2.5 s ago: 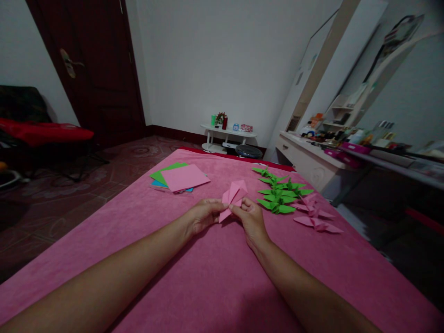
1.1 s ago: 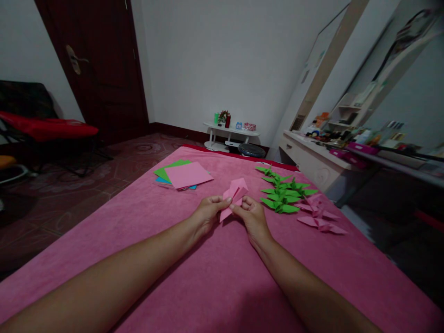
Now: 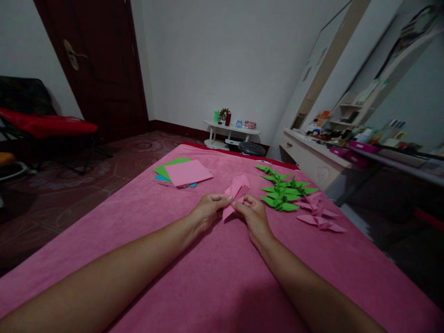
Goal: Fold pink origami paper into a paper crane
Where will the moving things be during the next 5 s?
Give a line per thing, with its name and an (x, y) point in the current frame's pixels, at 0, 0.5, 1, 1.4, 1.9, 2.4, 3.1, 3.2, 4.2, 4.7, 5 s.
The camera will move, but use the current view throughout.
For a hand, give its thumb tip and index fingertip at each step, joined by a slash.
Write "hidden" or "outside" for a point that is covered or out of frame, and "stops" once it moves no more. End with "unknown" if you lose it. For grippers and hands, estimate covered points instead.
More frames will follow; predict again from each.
partly folded pink origami paper: (236, 194) (235, 195) (236, 193) (235, 203) (235, 209) (241, 218) (239, 189) (239, 186) (243, 202) (232, 189) (232, 191)
left hand: (235, 199)/(234, 202) (236, 202)/(233, 204) (236, 202)/(235, 203) (238, 205)/(231, 209) (239, 210)/(228, 213) (243, 220)/(233, 220) (237, 195)/(231, 197) (237, 191)/(234, 193) (246, 206)/(245, 204) (234, 195)/(233, 196) (234, 195)/(234, 195)
right hand: (233, 203)/(238, 203) (233, 203)/(237, 202) (234, 202)/(235, 199) (241, 196)/(242, 197) (242, 204)/(240, 204) (242, 214)/(244, 213) (270, 175)/(270, 184) (260, 179)/(258, 188) (253, 189)/(250, 208) (234, 199)/(239, 208) (233, 200)/(239, 208)

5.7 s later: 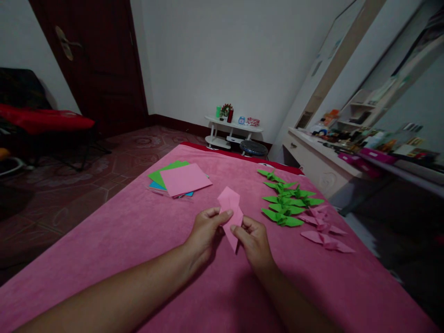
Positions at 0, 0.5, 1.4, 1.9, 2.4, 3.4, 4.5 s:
partly folded pink origami paper: (230, 215) (226, 218) (224, 220) (223, 229) (227, 217) (242, 222) (238, 220)
left hand: (234, 212)/(232, 213) (222, 202)/(217, 214) (235, 215)/(229, 215) (226, 205)/(222, 215) (216, 193)/(227, 211) (236, 226)/(230, 230) (235, 227)/(236, 220)
right hand: (232, 226)/(237, 235) (227, 230)/(224, 231) (226, 233)/(227, 237) (225, 238)/(231, 244) (228, 229)/(230, 237) (255, 206)/(251, 215) (241, 221)/(244, 205)

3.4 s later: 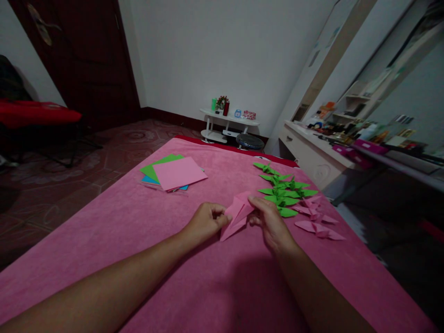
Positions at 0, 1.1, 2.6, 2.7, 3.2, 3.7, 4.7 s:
partly folded pink origami paper: (237, 214) (233, 212) (230, 222) (230, 222) (229, 225) (228, 226) (230, 229)
left hand: (231, 218)/(225, 222) (230, 219)/(231, 212) (226, 224)/(228, 214) (225, 224)/(228, 215) (223, 225)/(224, 219) (220, 220)/(228, 216) (219, 221)/(224, 220)
right hand: (250, 198)/(246, 206) (236, 213)/(239, 197) (238, 227)/(230, 215) (239, 227)/(233, 217) (238, 228)/(236, 226) (238, 227)/(235, 227) (234, 231)/(232, 224)

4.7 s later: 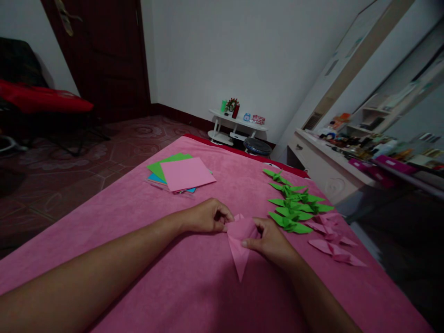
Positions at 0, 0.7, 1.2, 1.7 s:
right hand: (244, 245)/(241, 236) (243, 245)/(240, 236) (255, 235)/(250, 230) (252, 237)/(254, 239)

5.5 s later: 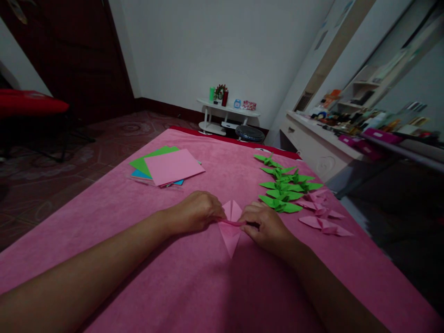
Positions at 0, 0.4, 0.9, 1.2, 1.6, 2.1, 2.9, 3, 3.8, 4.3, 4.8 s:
partly folded pink origami paper: (231, 226) (231, 226) (233, 226) (232, 230) (232, 231) (232, 231) (232, 232) stops
left hand: (219, 216)/(225, 223) (219, 223)/(222, 228) (225, 224)/(221, 226) (226, 225)/(229, 229) (225, 229)/(232, 232) (226, 227)/(235, 230) (225, 232)/(228, 237) (224, 230)/(229, 236) (222, 230)/(230, 237) (221, 242)/(223, 242) (231, 239)/(238, 214)
right hand: (244, 226)/(241, 229) (242, 226)/(233, 230) (243, 226)/(240, 227) (241, 225)/(235, 228) (246, 226)/(233, 232) (245, 225)/(234, 231) (242, 232)/(238, 238) (244, 233)/(237, 237) (243, 236)/(236, 241) (243, 243)/(238, 245) (247, 246)/(237, 248)

